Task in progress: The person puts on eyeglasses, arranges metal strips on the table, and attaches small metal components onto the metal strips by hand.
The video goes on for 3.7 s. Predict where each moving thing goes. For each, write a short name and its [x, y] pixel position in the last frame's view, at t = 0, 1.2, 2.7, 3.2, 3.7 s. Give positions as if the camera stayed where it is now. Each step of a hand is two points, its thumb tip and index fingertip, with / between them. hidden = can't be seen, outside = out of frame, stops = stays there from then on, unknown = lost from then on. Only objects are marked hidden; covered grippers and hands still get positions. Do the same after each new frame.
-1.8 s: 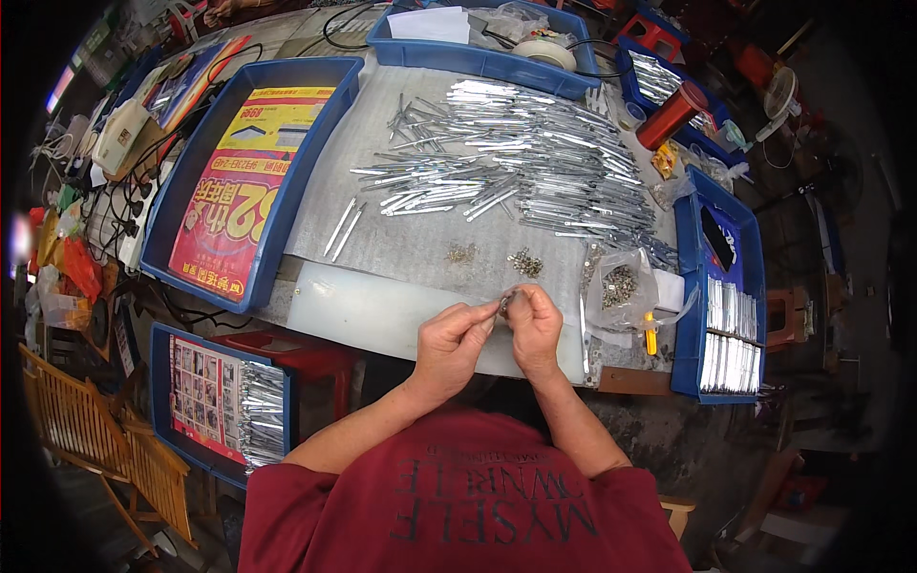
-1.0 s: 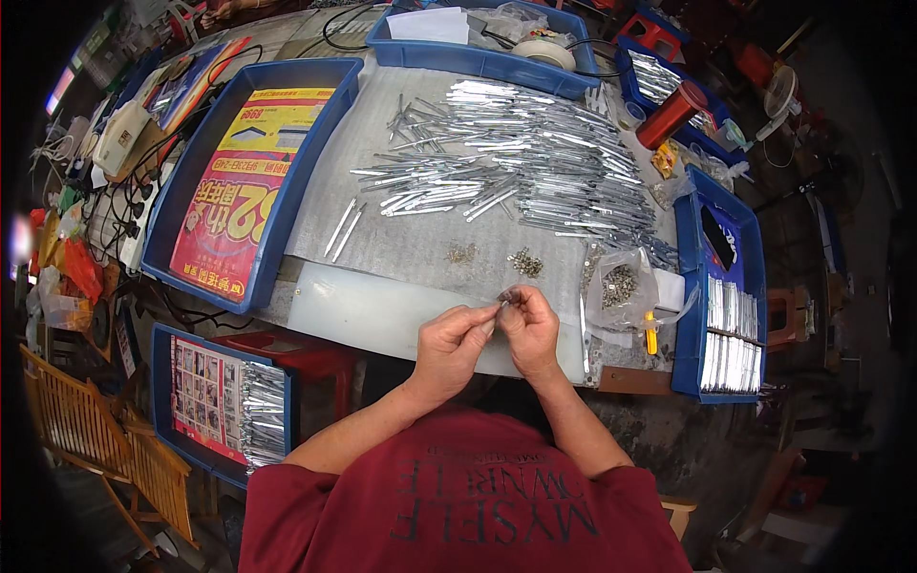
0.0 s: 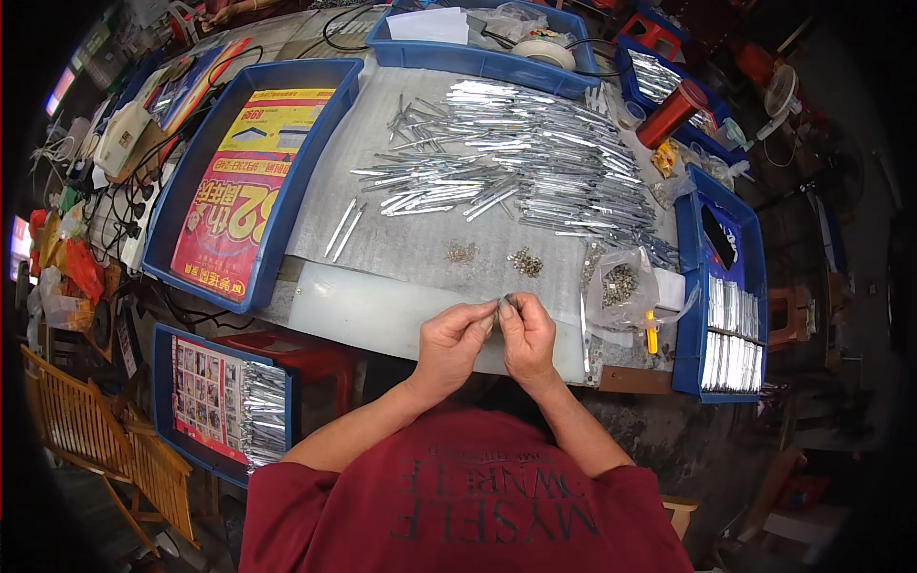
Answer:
thin silver metal strip: [494, 314] [479, 313] hidden [354, 215] [344, 237]
left hand: [490, 321]/[498, 304] [466, 328]/[481, 312] [478, 303]/[496, 284] [345, 204]/[345, 200] [410, 219]/[408, 213]
right hand: [504, 306]/[504, 306] [533, 309]/[532, 304] [566, 319]/[563, 309] [564, 314]/[560, 308] [561, 314]/[558, 306]

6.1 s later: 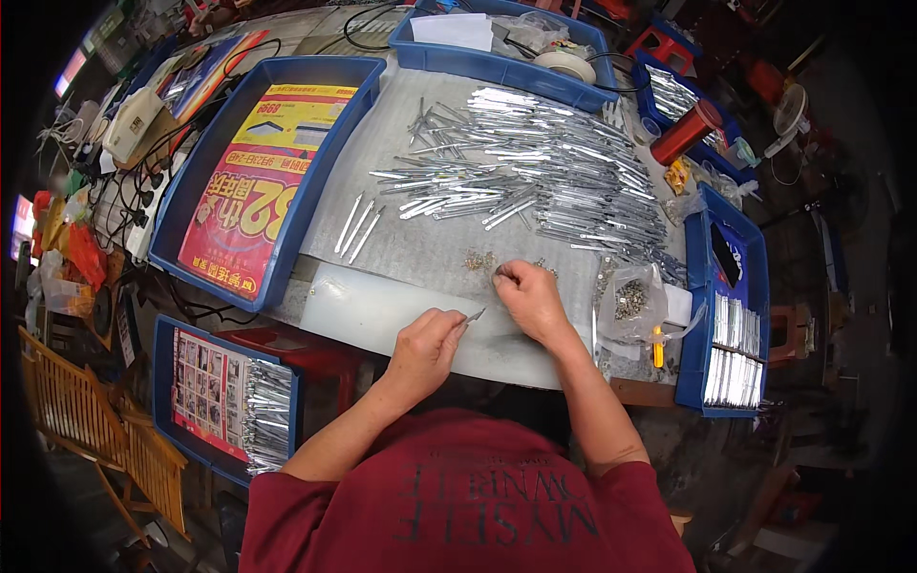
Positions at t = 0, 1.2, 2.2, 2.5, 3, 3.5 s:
thin silver metal strip: [470, 319] [485, 311] [485, 314] [489, 315] stops
left hand: [461, 323]/[463, 317] [479, 317]/[486, 313] unknown
right hand: [501, 277]/[502, 277] [502, 313]/[504, 309] stops

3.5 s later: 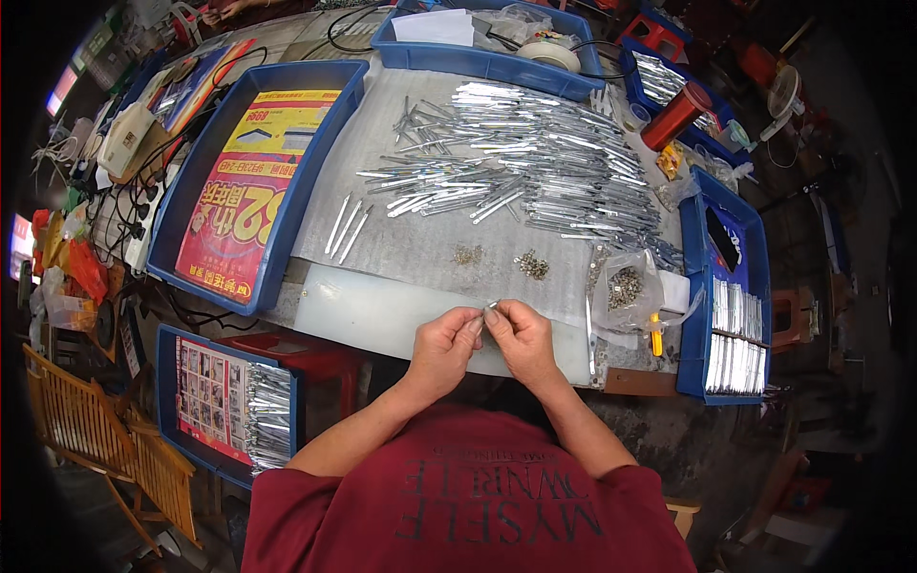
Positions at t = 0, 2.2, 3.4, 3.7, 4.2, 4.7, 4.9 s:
small metal component: hidden hidden [549, 275] [543, 282] [510, 308] stops
right hand: [491, 309]/[493, 314] [554, 282]/[556, 280] [555, 280]/[559, 278] [540, 291]/[540, 288] [512, 311]/[511, 311] [515, 308]/[502, 313] [516, 308]/[500, 309]

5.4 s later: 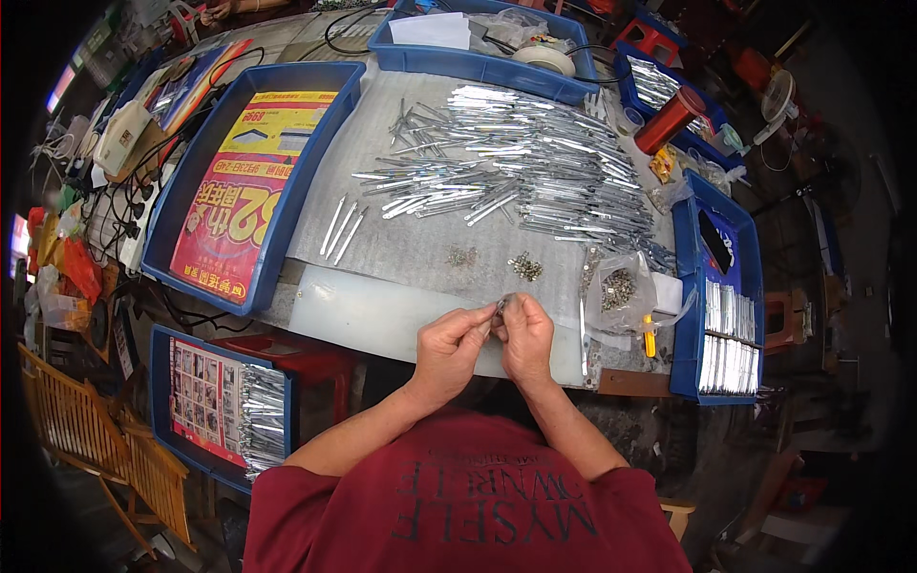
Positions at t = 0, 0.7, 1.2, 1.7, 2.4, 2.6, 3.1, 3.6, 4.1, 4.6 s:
thin silver metal strip: [494, 314] [494, 313] [495, 316] [499, 316] [507, 317] [510, 319] [509, 319] [487, 334] hidden hidden
left hand: [487, 323]/[495, 305] [486, 326]/[494, 307] [489, 321]/[495, 302] [492, 323]/[500, 305] [503, 326]/[510, 309] [505, 328]/[513, 311] [506, 332]/[516, 315] [461, 347]/[485, 333] [514, 350]/[535, 331] [494, 376]/[508, 356]
right hand: [511, 298]/[497, 305] [512, 298]/[508, 296] [498, 310]/[501, 308] [506, 308]/[507, 310] [516, 312]/[517, 314] [518, 313]/[522, 315] [520, 316]/[524, 318] [560, 323]/[557, 322] [570, 325]/[564, 321] [568, 325]/[562, 319]

